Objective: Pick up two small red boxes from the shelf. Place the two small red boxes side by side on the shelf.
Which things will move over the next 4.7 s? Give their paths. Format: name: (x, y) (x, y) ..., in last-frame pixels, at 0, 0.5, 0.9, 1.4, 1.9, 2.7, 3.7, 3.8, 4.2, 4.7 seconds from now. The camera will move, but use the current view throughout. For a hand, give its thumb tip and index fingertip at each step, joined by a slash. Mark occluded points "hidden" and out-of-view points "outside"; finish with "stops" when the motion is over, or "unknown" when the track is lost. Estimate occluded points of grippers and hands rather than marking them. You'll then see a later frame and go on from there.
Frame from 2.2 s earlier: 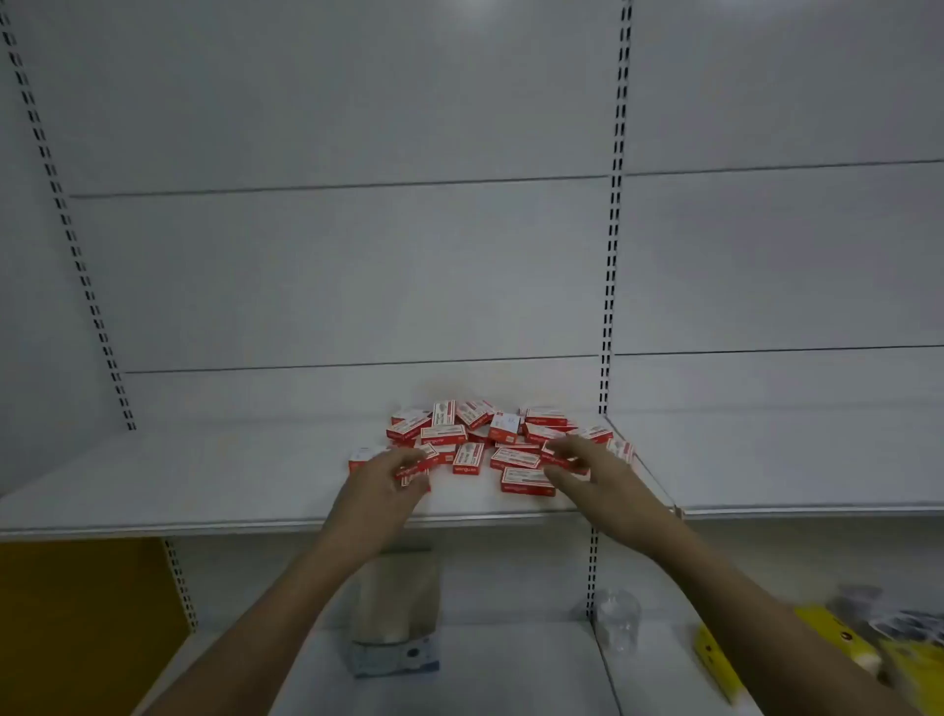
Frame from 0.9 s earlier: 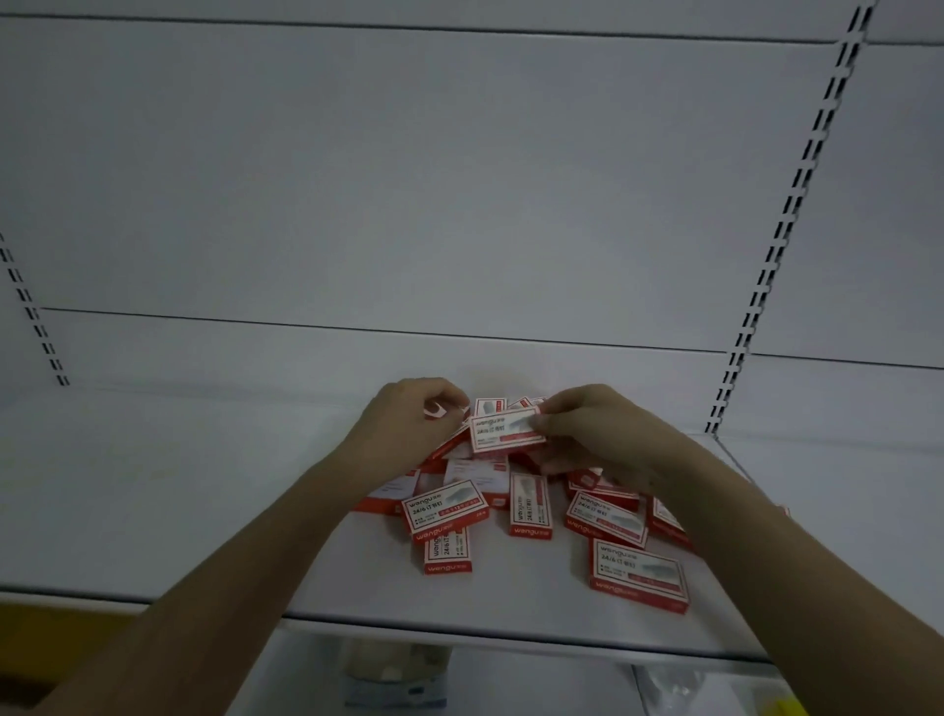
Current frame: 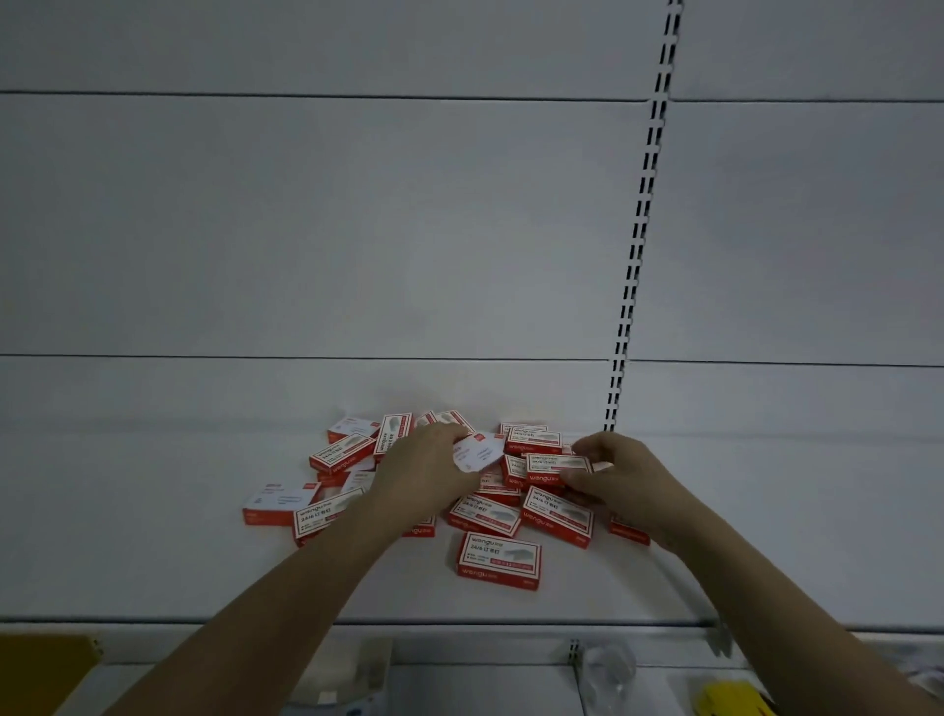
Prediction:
small red box with plain white top: (478, 452) (463, 457) (475, 429) (604, 408) outside outside outside outside outside outside
small red staple box with printed label: (558, 468) (556, 465) (560, 451) (775, 429) outside outside outside outside outside outside
left hand: (484, 470)/(475, 430) (470, 479)/(464, 424) (470, 457)/(470, 397) (602, 436)/(596, 384) outside outside outside outside outside outside
right hand: (559, 470)/(570, 454) (563, 476)/(566, 442) (574, 472)/(577, 434) (786, 463)/(793, 417) outside outside outside outside outside outside

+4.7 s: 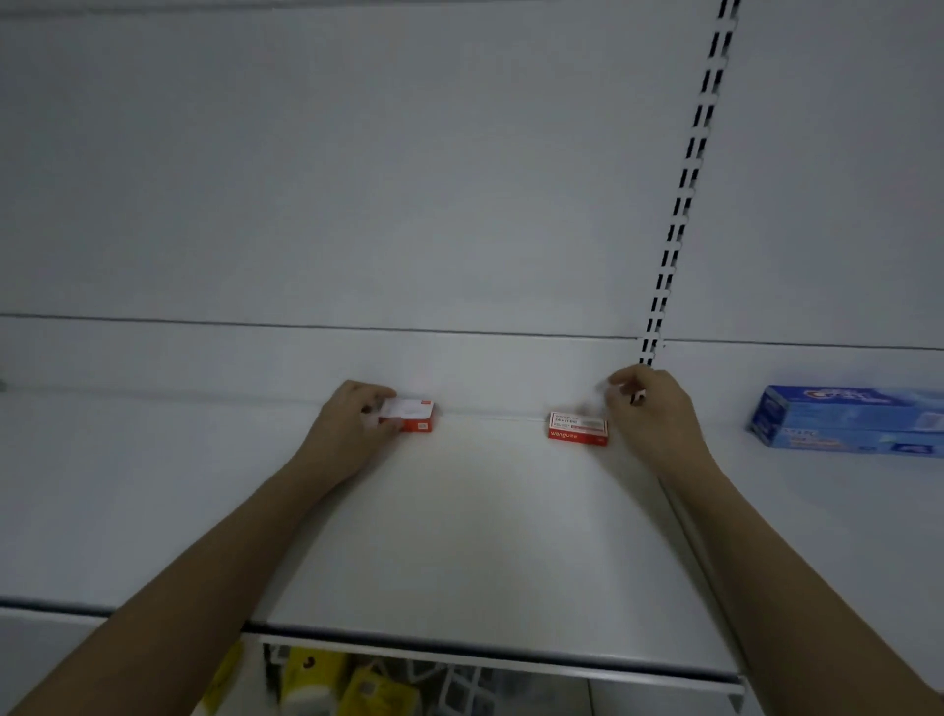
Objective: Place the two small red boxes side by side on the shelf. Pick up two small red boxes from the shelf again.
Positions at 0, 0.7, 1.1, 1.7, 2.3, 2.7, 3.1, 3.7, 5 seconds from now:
left hand: (398, 424)/(392, 397) (36, 457)/(38, 466) outside outside outside outside outside outside outside
right hand: (612, 389)/(607, 383) (103, 431)/(159, 427) outside outside outside outside outside outside outside

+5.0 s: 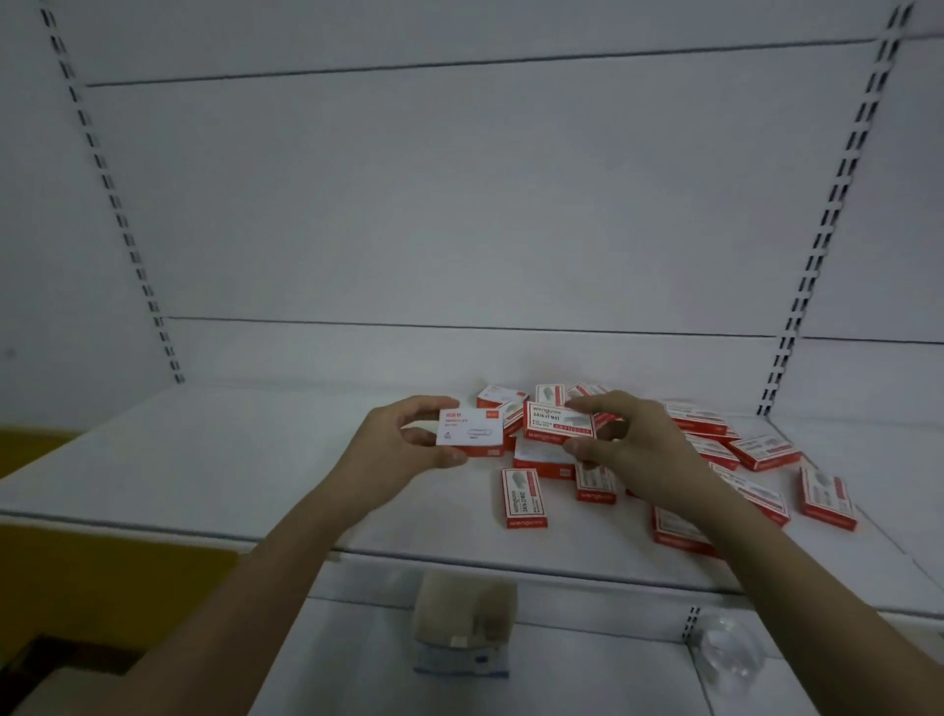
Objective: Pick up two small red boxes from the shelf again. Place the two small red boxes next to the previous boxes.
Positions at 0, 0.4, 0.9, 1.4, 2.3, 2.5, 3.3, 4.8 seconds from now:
small red box with plain white top: (470, 431) (552, 453) (878, 559) outside outside outside outside outside
small red staple box with printed label: (559, 422) (661, 477) outside hidden outside outside outside outside
left hand: (461, 458)/(460, 404) (539, 491)/(541, 429) (868, 604)/(864, 519) outside outside outside outside outside
right hand: (566, 442)/(566, 400) (668, 503)/(675, 451) outside unknown

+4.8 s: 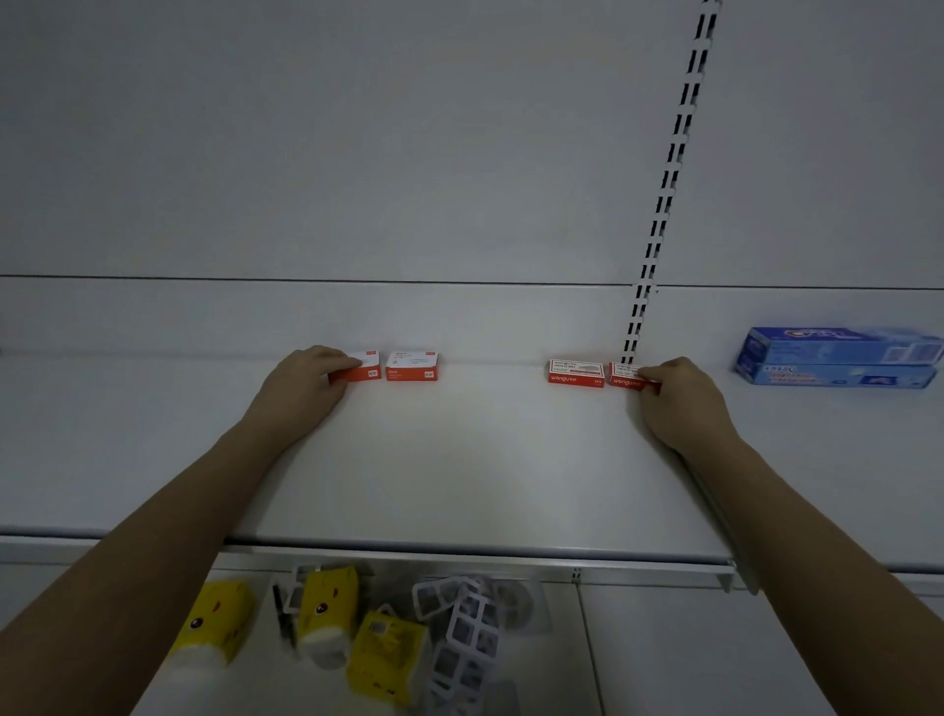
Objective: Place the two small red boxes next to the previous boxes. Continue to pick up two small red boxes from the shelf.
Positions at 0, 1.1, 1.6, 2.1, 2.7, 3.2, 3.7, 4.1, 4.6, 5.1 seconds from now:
left hand: (340, 380)/(353, 361) outside outside outside outside outside outside outside outside outside
right hand: (655, 383)/(640, 374) outside outside outside outside outside outside outside outside outside

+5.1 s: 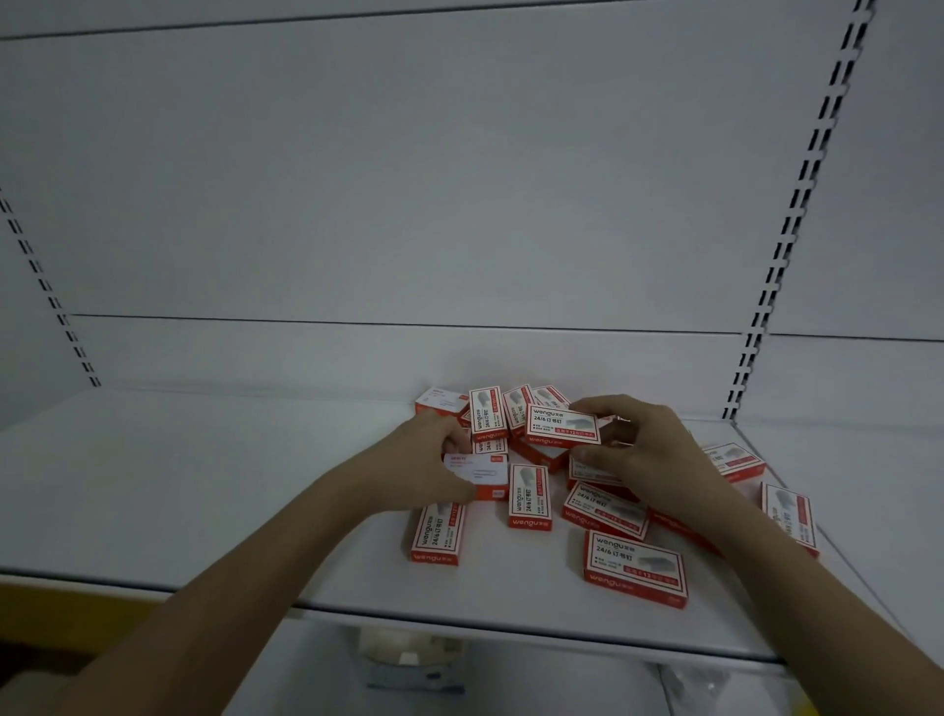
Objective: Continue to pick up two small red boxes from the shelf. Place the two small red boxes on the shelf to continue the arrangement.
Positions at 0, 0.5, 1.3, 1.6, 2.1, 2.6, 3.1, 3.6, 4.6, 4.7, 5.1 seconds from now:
small red staple box with printed label: (562, 427) (562, 430) (678, 440) (845, 547) outside hidden outside outside outside outside outside
small red box with plain white top: (478, 474) (477, 467) (517, 428) (635, 499) outside outside outside outside outside outside outside
left hand: (483, 482)/(473, 440) (483, 487)/(482, 437) (526, 450)/(522, 401) (638, 535)/(636, 464) outside outside outside outside outside outside outside
right hand: (574, 450)/(569, 406) (574, 452)/(569, 405) (687, 476)/(693, 424) (864, 595)/(873, 534) outside unknown

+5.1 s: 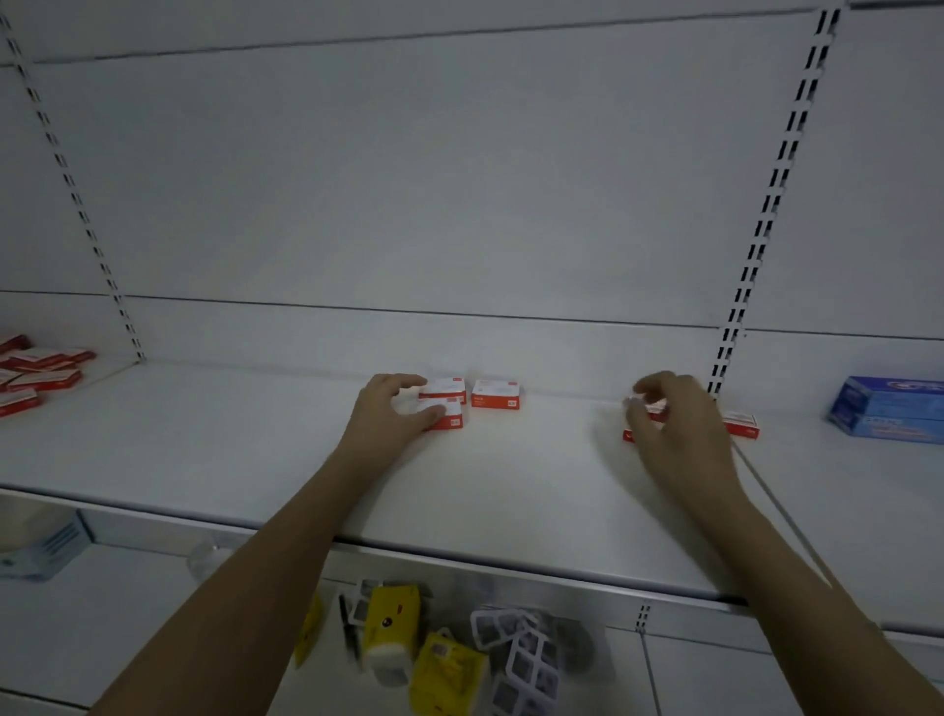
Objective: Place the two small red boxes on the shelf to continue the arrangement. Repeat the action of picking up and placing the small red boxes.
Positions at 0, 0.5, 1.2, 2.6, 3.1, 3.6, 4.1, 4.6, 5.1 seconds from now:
left hand: (440, 406)/(426, 384) (199, 423)/(202, 419) outside outside outside outside outside outside outside
right hand: (634, 400)/(634, 392) (233, 429)/(257, 443) outside outside outside outside outside outside outside

